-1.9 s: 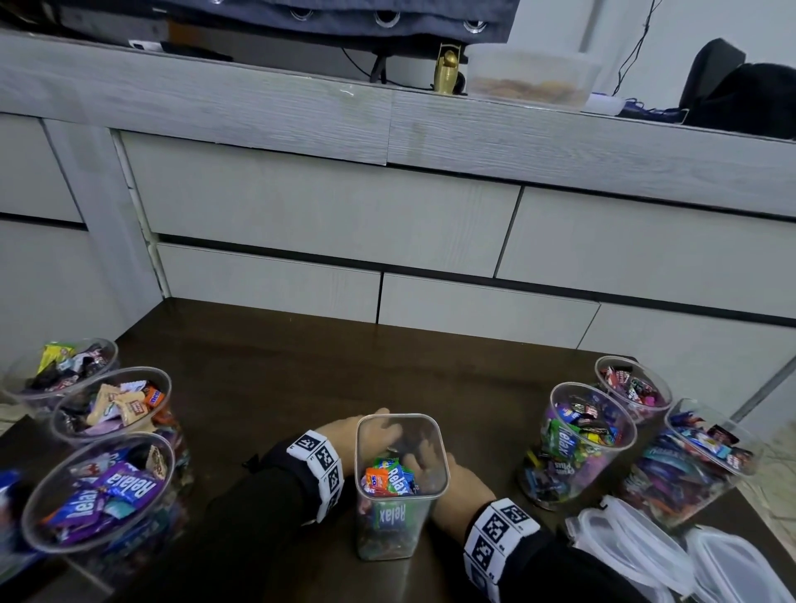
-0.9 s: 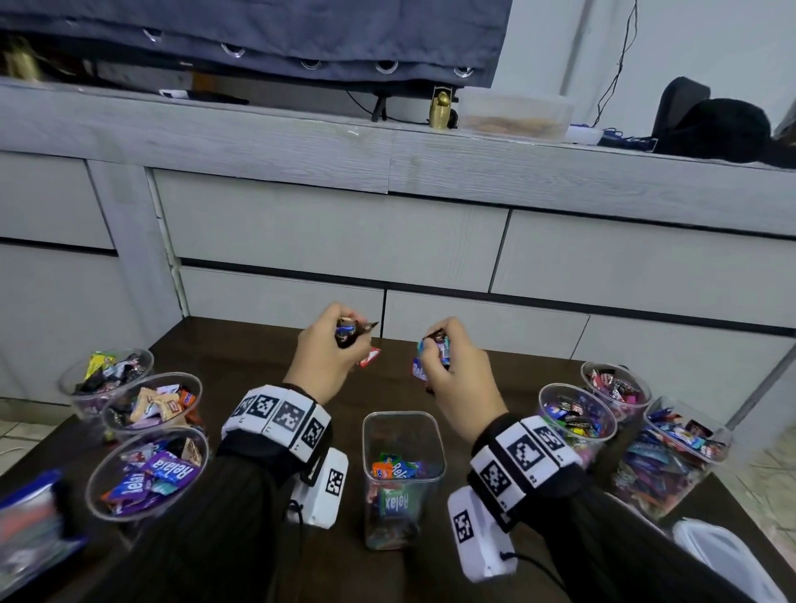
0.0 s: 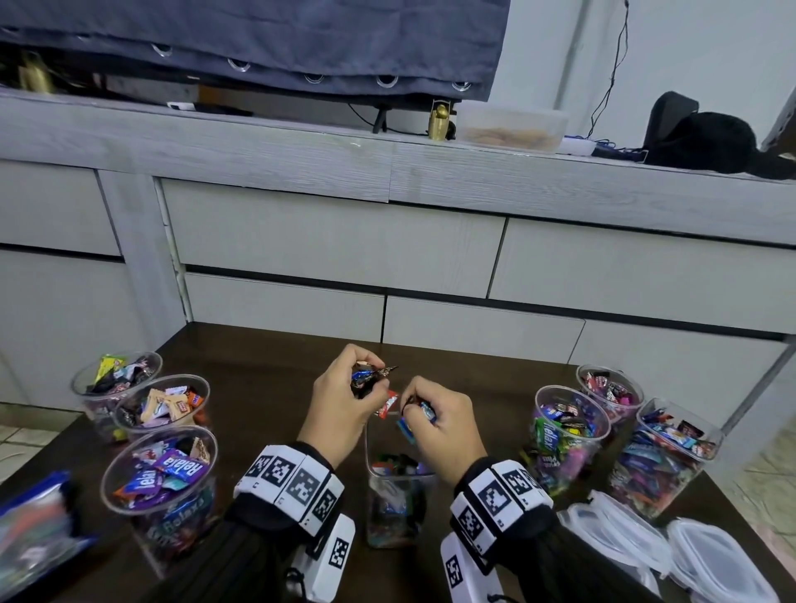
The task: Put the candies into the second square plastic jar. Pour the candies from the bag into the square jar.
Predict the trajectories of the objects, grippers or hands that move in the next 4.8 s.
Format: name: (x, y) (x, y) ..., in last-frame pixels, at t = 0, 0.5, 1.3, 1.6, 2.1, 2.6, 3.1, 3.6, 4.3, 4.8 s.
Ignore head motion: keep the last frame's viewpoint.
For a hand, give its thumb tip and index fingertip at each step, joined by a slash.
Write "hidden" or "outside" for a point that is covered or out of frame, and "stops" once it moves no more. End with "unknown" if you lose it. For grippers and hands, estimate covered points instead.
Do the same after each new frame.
clear square plastic jar: (398, 485) (398, 485) (400, 487) (400, 488) (400, 482) (398, 480) (398, 480) (394, 484) (397, 463) (404, 445)
handful of dark and red wrapped candies: (371, 383) (378, 391) (408, 445) (403, 455) (400, 458) (400, 458) (400, 458) (400, 458) (400, 458) hidden
handful of blue and mixed wrapped candies: (414, 418) (397, 466) hidden hidden hidden hidden hidden hidden hidden hidden
blue-edged zip bag: (35, 537) (35, 537) (35, 537) (35, 537) (35, 537) (35, 537) (35, 537) (35, 537) (35, 537) (49, 527)
left hand: (385, 382)/(381, 367) (392, 390)/(388, 375) (425, 452)/(435, 444) (426, 459)/(441, 431) (415, 498)/(404, 395) (413, 494)/(400, 417) (411, 492)/(399, 426) (408, 497)/(404, 421) (406, 475)/(368, 377) (111, 361)/(114, 349)
right hand: (405, 404)/(401, 415) (404, 434)/(418, 390) (393, 503)/(409, 430) (394, 507)/(410, 427) (417, 526)/(419, 425) (403, 463)/(403, 456) (436, 428)/(435, 420) (384, 452)/(385, 417) (385, 447)/(393, 382) (285, 460)/(286, 444)

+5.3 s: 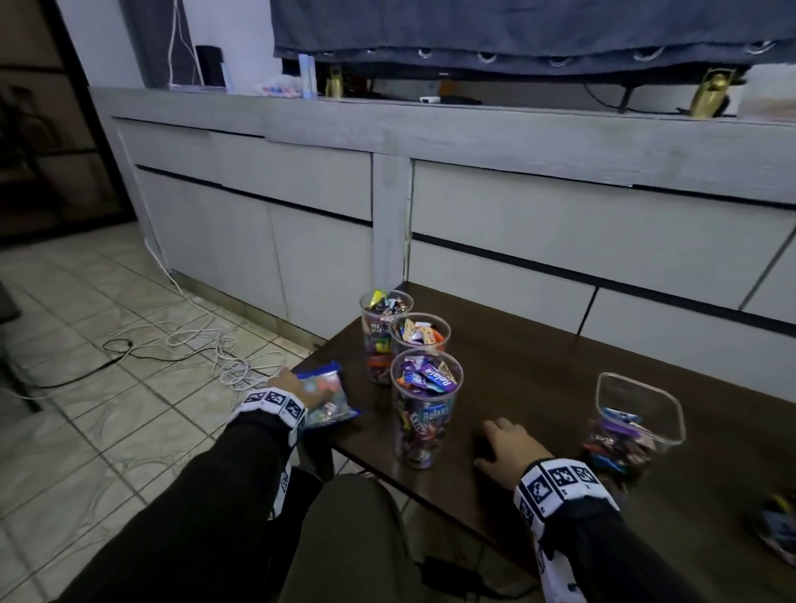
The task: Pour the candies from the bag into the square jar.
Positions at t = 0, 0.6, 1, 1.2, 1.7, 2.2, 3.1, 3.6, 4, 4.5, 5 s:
blue-edged zip bag: (322, 397) (312, 351) (441, 246) (596, 344) (604, 504) (598, 497) (599, 510) (603, 516) (600, 515) (600, 518) (618, 521)
left hand: (332, 384)/(286, 378) (326, 354)/(278, 328) (453, 266)/(387, 194) (600, 378)/(545, 258) (593, 534)/(588, 424) (589, 523)/(582, 432) (603, 473)/(614, 468) (617, 489)/(609, 477) (601, 481)/(611, 476) (619, 482)/(608, 479) (649, 555)/(625, 497)
right hand: (474, 457)/(480, 426) (477, 462)/(481, 423) (511, 478)/(508, 456) (569, 487)/(561, 474) (656, 480)/(646, 492) (624, 462)/(614, 469) (625, 467)/(619, 476) (623, 479)/(618, 476) (624, 471)/(618, 477) (628, 468)/(616, 461) (644, 477)/(649, 481)

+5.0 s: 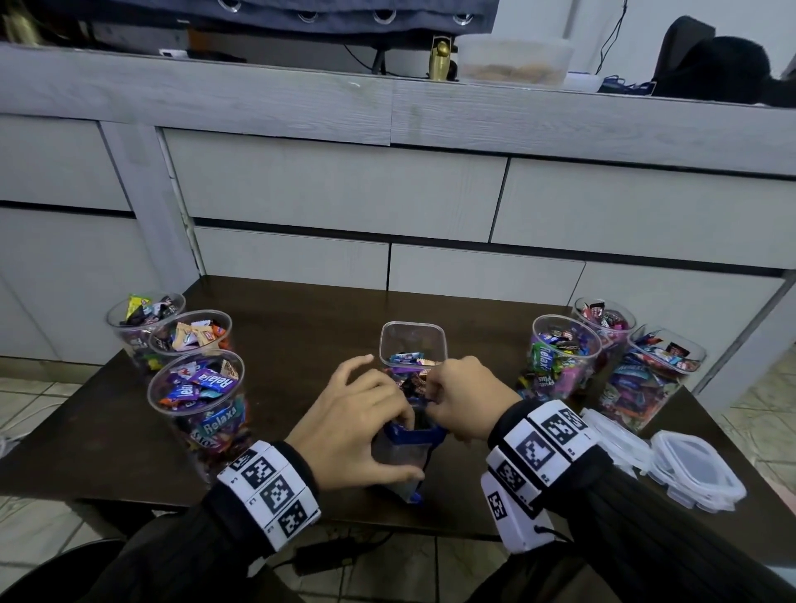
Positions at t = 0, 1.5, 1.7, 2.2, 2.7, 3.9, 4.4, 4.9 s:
blue-edged zip bag: (405, 453) (412, 297) (425, 299) (411, 290) (418, 290) (420, 289) (417, 292) (424, 293)
left hand: (426, 472)/(409, 429) (404, 320)/(411, 277) (407, 308)/(420, 268) (398, 274)/(401, 305) (399, 298)/(400, 280) (402, 305)/(408, 281) (411, 310)/(417, 291) (413, 311)/(430, 294)
right hand: (426, 403)/(429, 406) (411, 248)/(399, 284) (431, 275)/(423, 285) (435, 298)/(433, 282) (432, 327)/(450, 287) (431, 325)/(434, 290) (433, 323)/(431, 287) (438, 325)/(441, 297)

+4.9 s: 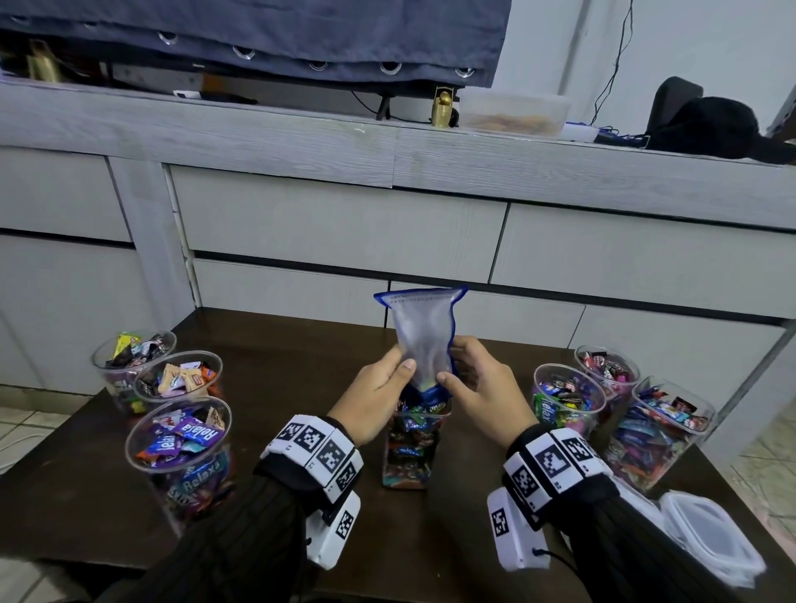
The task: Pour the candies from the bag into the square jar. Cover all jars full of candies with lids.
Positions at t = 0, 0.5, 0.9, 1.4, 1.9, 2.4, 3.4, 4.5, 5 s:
blue-edged zip bag: (423, 341) (419, 336) (423, 332) (421, 333) (411, 334) (411, 320) (16, 298) outside hidden
left hand: (411, 360)/(429, 342) (399, 359)/(419, 344) (409, 358)/(427, 349) (404, 362)/(411, 341) (394, 360)/(399, 348) (389, 352)/(385, 327) outside outside outside
right hand: (437, 375)/(440, 345) (438, 371)/(441, 343) (439, 367)/(442, 339) (439, 363)/(442, 337) (427, 382)/(432, 347) (440, 364)/(444, 338) (289, 440)/(289, 420) (261, 490)/(275, 445) (263, 476)/(275, 445)

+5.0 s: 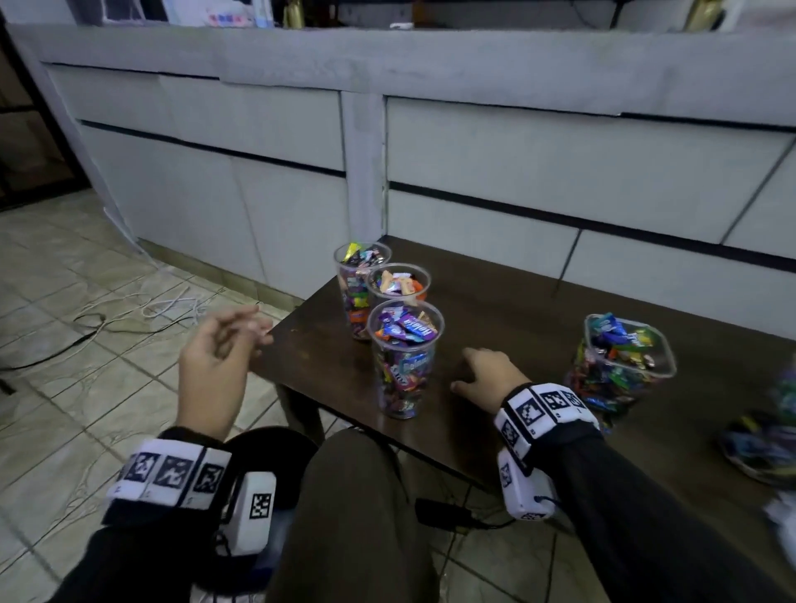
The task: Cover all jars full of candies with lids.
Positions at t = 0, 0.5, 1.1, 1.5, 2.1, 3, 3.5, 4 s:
clear square plastic jar: (617, 369) (617, 369) (622, 381) (620, 381) (616, 384) (606, 391) (616, 389) (613, 388)
square clip-on lid: outside outside outside outside outside (640, 337) stops
left hand: (250, 325)/(257, 312) (626, 356)/(575, 271) (641, 392)/(612, 321) (631, 388)/(614, 319) (630, 391)/(613, 323) (623, 394)/(604, 310) (641, 366)/(620, 303) (641, 366)/(616, 315)
right hand: (450, 382)/(459, 360) (694, 273)/(695, 261) outside outside outside (629, 359)/(614, 327) (623, 363)/(611, 328) (612, 379)/(628, 325)

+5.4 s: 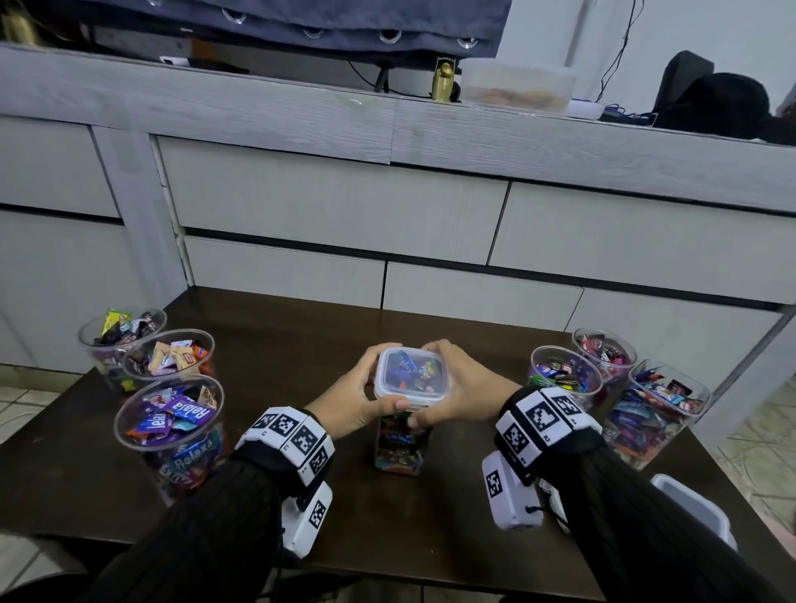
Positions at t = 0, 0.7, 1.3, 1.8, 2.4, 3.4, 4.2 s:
clear square plastic jar: (404, 423) (416, 378) (436, 339) stops
square clip-on lid: (412, 374) (417, 336) (442, 300) stops
round jar of green and mixed candies: (563, 379) (563, 379) (563, 379) (545, 406) (496, 402) (413, 428) (409, 432)
round clip-on lid: (615, 481) (615, 481) hidden hidden hidden hidden (534, 398)
left hand: (415, 404)/(404, 349) (382, 446)/(366, 400) (381, 451)/(369, 403) (381, 452)/(369, 404) (386, 451)/(370, 400) (409, 468)/(410, 385) (409, 473)/(405, 394)
right hand: (411, 421)/(417, 357) (425, 371)/(412, 326) (433, 347)/(439, 289) (519, 381)/(566, 337) (469, 385)/(514, 350) (567, 432)/(588, 425) (522, 395)/(535, 383)

